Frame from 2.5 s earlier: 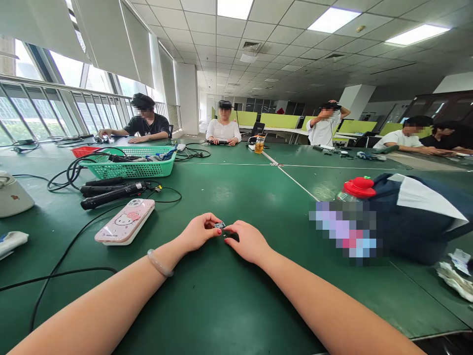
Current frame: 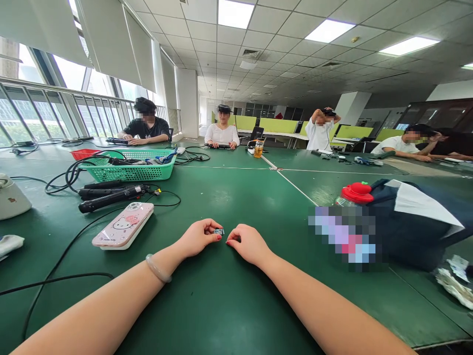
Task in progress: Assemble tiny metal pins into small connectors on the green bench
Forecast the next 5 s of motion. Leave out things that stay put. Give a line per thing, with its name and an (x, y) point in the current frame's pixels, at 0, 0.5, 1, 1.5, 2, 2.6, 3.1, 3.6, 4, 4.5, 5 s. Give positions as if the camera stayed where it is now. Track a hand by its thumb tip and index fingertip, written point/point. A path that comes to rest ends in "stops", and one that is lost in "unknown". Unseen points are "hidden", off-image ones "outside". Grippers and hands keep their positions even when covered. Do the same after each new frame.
tiny metal pin: (228, 245) (228, 243) (227, 241) (228, 239) (223, 237) hidden hidden hidden hidden hidden hidden
right hand: (230, 242)/(230, 245) (229, 241)/(231, 243) (231, 239)/(229, 242) (235, 235)/(234, 240) (226, 234)/(226, 238) (227, 235)/(225, 230) (226, 234)/(223, 232) (226, 235)/(223, 232) (226, 236)/(222, 233) (224, 236)/(225, 235) (223, 238)/(225, 237)

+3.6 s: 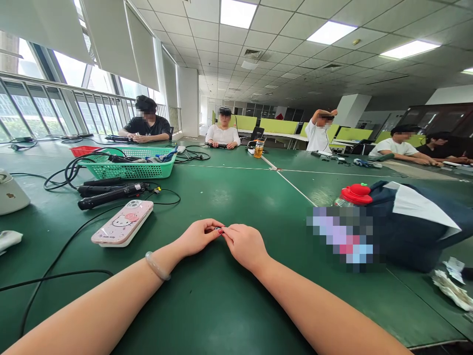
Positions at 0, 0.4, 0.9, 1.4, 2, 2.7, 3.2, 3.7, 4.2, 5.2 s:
left hand: (223, 231)/(225, 230) (223, 231)/(226, 227) (224, 230)/(227, 225) (225, 231)/(228, 226) (225, 234)/(230, 229) (220, 227)/(220, 221) (217, 225)/(218, 220) (219, 227)/(220, 223) (221, 228)/(223, 227) (222, 229)/(222, 226)
right hand: (226, 233)/(222, 231) (225, 234)/(221, 232) (224, 234)/(225, 234) (222, 236)/(224, 235) (222, 235)/(223, 237) (220, 244)/(219, 234) (227, 240)/(221, 236) (225, 236)/(220, 239) (224, 232)/(219, 233) (225, 231)/(223, 234)

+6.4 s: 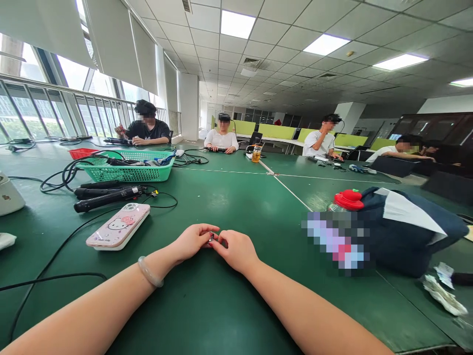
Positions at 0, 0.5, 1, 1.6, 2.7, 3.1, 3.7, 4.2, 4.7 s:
left hand: (214, 235)/(219, 231) (161, 217)/(167, 213) (165, 218)/(167, 217) (173, 215)/(175, 215) (214, 229)/(218, 230) (212, 230)/(216, 226) (217, 237)/(222, 226) (215, 234)/(219, 224) (213, 236)/(221, 225)
right hand: (212, 243)/(220, 248) (208, 243)/(217, 247) (212, 236)/(216, 242) (212, 238)/(215, 243) (215, 240)/(218, 243) (218, 232)/(218, 234) stops

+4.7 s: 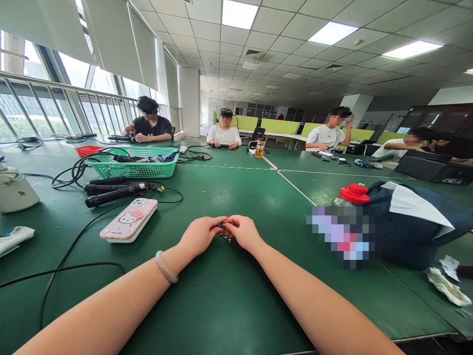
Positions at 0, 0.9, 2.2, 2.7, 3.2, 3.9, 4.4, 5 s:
small metal connector: (220, 225) (210, 225) (214, 225) (214, 226) (216, 226) (218, 226) stops
right hand: (224, 225)/(223, 227) (231, 232)/(227, 229) (233, 237)/(227, 241) (233, 236)/(227, 240) (233, 233)/(227, 236) (227, 228)/(222, 221) (228, 226)/(219, 218) (228, 227)/(217, 218)

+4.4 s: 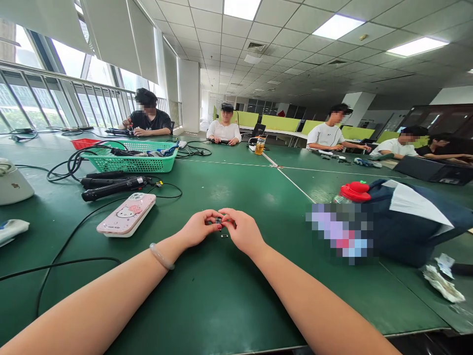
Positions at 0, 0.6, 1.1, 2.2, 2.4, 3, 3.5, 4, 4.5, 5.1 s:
left hand: (223, 226)/(223, 220) (223, 227)/(224, 221) (224, 224)/(223, 221) (220, 223)/(218, 219) (220, 223)/(218, 219) (221, 220)/(220, 219) stops
right hand: (228, 222)/(219, 213) (227, 222)/(217, 213) (226, 221)/(215, 213) (224, 221)/(225, 224) (224, 221)/(224, 226) (222, 219)/(224, 226) (223, 218)/(225, 224) (224, 218)/(224, 224) (223, 219)/(218, 220) (223, 219)/(218, 217)

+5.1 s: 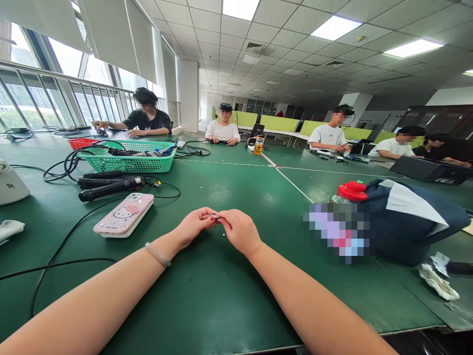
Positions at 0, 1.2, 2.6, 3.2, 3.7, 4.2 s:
tiny metal pin: hidden (228, 235) (227, 225) (222, 221) hidden hidden
left hand: (218, 217)/(218, 219) (218, 215)/(218, 215) (219, 223)/(220, 219) (222, 226)/(222, 222) (222, 226)/(223, 222) (220, 220)/(224, 216)
right hand: (221, 219)/(216, 217) (236, 228)/(232, 228) (232, 223)/(230, 227) (228, 219)/(224, 223) (227, 220)/(223, 224) (222, 225)/(222, 224)

